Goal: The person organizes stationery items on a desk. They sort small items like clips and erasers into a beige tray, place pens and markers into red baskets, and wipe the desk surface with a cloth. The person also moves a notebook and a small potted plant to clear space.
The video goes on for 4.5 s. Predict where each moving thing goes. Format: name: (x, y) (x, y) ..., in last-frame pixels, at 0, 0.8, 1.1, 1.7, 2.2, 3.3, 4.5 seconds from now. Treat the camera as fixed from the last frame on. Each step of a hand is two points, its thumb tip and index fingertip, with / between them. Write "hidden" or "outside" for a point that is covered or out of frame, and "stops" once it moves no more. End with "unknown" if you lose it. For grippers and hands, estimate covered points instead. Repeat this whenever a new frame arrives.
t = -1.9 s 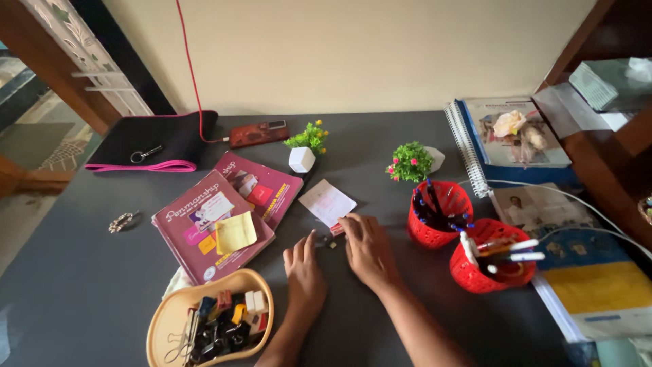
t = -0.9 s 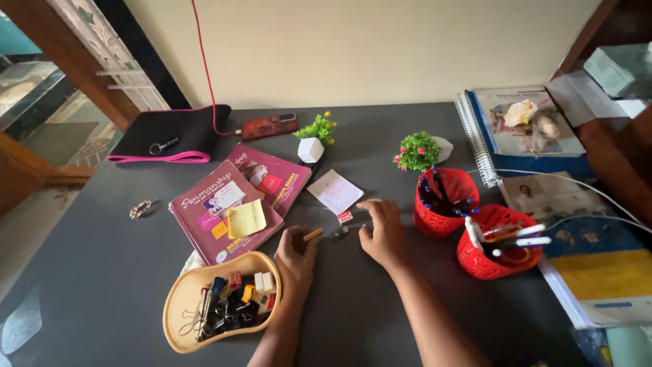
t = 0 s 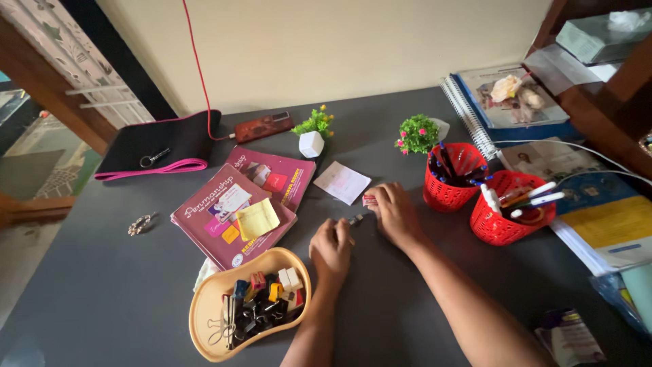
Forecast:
small red and white eraser: (370, 201) (242, 283) (247, 286) stops
gold battery: hidden hidden hidden (344, 216) (284, 300) (287, 291) (287, 291)
left hand: (342, 221)/(344, 234) (362, 221)/(354, 227) (352, 218)/(324, 210) (335, 219)/(333, 211) (344, 225)/(338, 208) (327, 230)/(328, 208) (330, 228)/(331, 221)
right hand: (373, 204)/(371, 195) (244, 282)/(247, 274) (285, 237)/(284, 233) (355, 216)/(348, 206) (283, 305)/(280, 294) (373, 213)/(368, 208) (320, 193)/(320, 190)

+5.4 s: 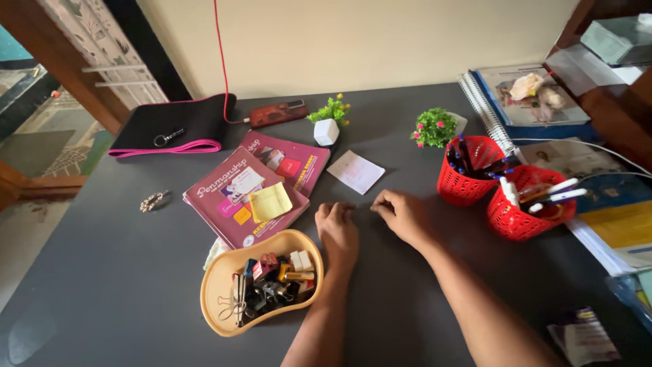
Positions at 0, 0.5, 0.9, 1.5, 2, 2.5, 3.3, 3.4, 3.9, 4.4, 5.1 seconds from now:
pale pink paper note: (356, 171) (345, 176) (367, 169) (401, 213) (406, 209) stops
black pen barrel: hidden hidden (347, 171) (368, 210) (374, 190) (368, 196) stops
thin pen refill: hidden hidden hidden hidden (342, 205) (335, 186) (324, 205) (323, 204) (327, 203) (337, 199) (335, 201)
left hand: (347, 211)/(350, 206) (346, 220)/(345, 215) (345, 218)/(345, 213) (353, 224)/(358, 211) (330, 214)/(330, 209) (333, 206)/(338, 203) (339, 202)/(338, 199) (335, 202)/(335, 200) (340, 203)/(340, 202) (315, 204)/(303, 183) (315, 205)/(290, 193)
right hand: (373, 207)/(378, 205) (343, 165)/(330, 149) (354, 168)/(345, 154) (379, 202)/(372, 198) (391, 185)/(385, 182) (382, 190)/(378, 187) (373, 194)/(373, 190) (372, 194)/(371, 189) (376, 192)/(372, 189) (384, 190)/(377, 184) (379, 196)/(372, 190)

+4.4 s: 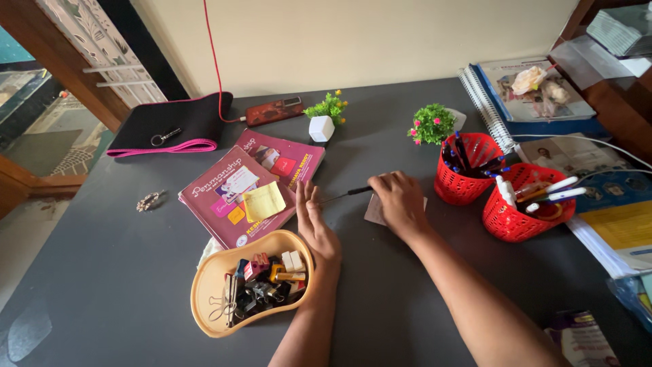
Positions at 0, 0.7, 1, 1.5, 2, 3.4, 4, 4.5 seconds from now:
black pen barrel: (363, 190) (361, 192) (362, 194) (362, 193) (361, 196) (381, 185) (388, 178) (468, 154)
left hand: (310, 203)/(299, 182) (310, 204)/(286, 191) (304, 205)/(312, 199) (305, 200)/(316, 208) (306, 202)/(315, 206) (311, 203)/(317, 206) (349, 207)/(348, 202) (337, 204)/(334, 199)
right hand: (380, 188)/(372, 182) (375, 194)/(367, 188) (377, 194)/(369, 189) (375, 193)/(370, 190) (376, 194)/(368, 193) (374, 193)/(366, 184) (365, 208)/(359, 199) (410, 162)/(408, 151)

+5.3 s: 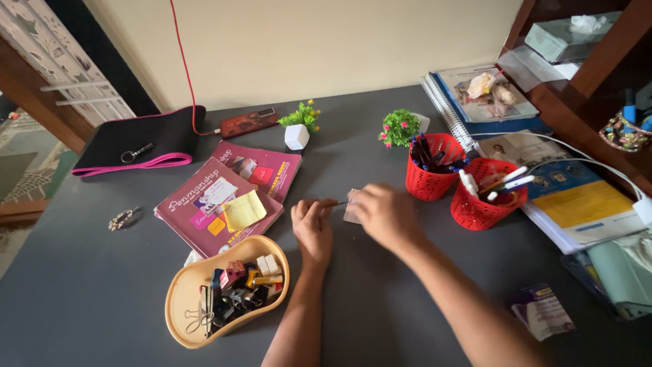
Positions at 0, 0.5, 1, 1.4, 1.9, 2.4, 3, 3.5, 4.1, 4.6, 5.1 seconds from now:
thin pen refill: (337, 203) (406, 150) hidden hidden hidden hidden hidden hidden hidden hidden hidden
black pen with blue end: hidden hidden hidden hidden hidden (292, 161) (293, 171) (333, 194) (334, 203) (350, 189) (473, 139)
black pen: hidden hidden hidden hidden hidden (281, 162) (282, 174) (354, 238) stops
maroon Penmanship book with sticky notes: (218, 208) (218, 208) (218, 208) (218, 208) (214, 207) (190, 215) (197, 217) stops
maroon Penmanship book: (259, 170) (259, 170) (259, 170) (259, 170) (254, 168) (231, 175) (240, 178) stops
yellow-flowered plant in white pot: (297, 128) (297, 128) (297, 128) (297, 128) (297, 128) (297, 128) (296, 126) (313, 127) stops
left hand: (328, 208)/(332, 201) (314, 204)/(314, 200) (320, 208)/(321, 204) (331, 222)/(336, 222) (343, 220)/(334, 209) (343, 223)/(338, 217) (329, 216)/(332, 212) (306, 217)/(308, 203) (323, 219)/(323, 200) stops
right hand: (354, 206)/(355, 197) (445, 155)/(429, 143) (468, 133)/(464, 125) (306, 184)/(302, 174) (276, 184)/(270, 176) (252, 211)/(246, 202) (304, 175)/(285, 169) (359, 186)/(351, 185) (348, 219)/(354, 205) (349, 187)/(355, 181) (484, 124)/(493, 118)

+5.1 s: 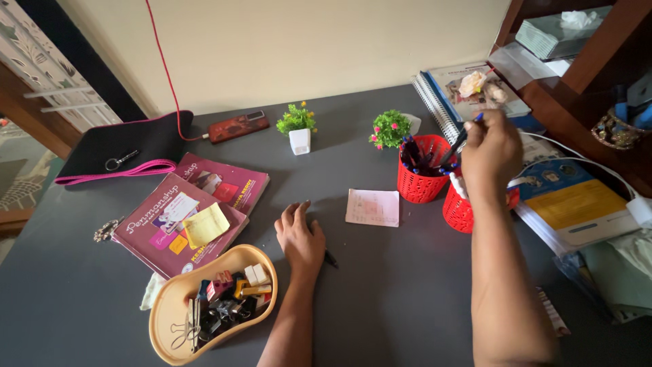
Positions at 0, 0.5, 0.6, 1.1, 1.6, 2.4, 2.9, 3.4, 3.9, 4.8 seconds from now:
black pen with blue end: (459, 140) (435, 163) (435, 163) hidden hidden hidden hidden hidden hidden hidden
black pen: (330, 259) (330, 259) (330, 259) (330, 259) (314, 215) (443, 147) (436, 162) hidden hidden hidden
left hand: (313, 223)/(306, 202) (314, 224)/(306, 204) (311, 224)/(305, 204) (284, 226)/(283, 203) (303, 223)/(309, 211) (312, 223)/(312, 215) (313, 223)/(311, 213) (313, 223)/(311, 213) (312, 222)/(309, 212) (306, 226)/(315, 215)
right hand: (471, 124)/(480, 118) (448, 145)/(456, 131) (455, 137)/(467, 112) (324, 244)/(337, 232) (331, 215)/(336, 212) (461, 132)/(460, 124) (452, 139)/(461, 117) (429, 155)/(447, 152) (420, 155)/(446, 126) (530, 190)/(509, 181)

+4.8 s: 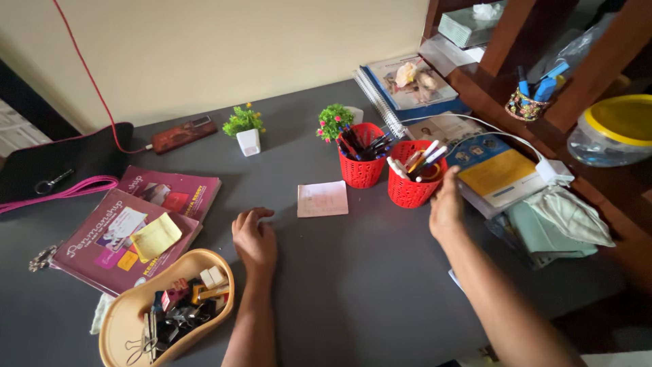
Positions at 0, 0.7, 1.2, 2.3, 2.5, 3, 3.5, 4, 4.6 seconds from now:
red basket of dark pens: (363, 156) (318, 151) (228, 156) stops
red basket of white markers: (416, 175) (367, 163) (274, 186) (225, 195) (221, 201) stops
white cloth: (102, 313) (102, 313) (102, 313) (102, 313) (102, 313) (102, 313) (102, 313) (102, 313) (115, 323)
left hand: (261, 226)/(268, 214) (262, 219)/(263, 211) (239, 212)/(224, 196) (272, 215)/(266, 192) (290, 222)/(290, 202) (313, 233)/(303, 211) (304, 239)/(300, 220) (178, 249)/(179, 229) (113, 316)/(104, 314)
right hand: (460, 165)/(444, 160) (399, 127)/(361, 142) (304, 145)/(269, 160) (321, 222)/(316, 215) (330, 229)/(327, 214) (331, 226)/(328, 207) (347, 213)/(343, 202) (290, 223)/(285, 204) (292, 218)/(286, 202)

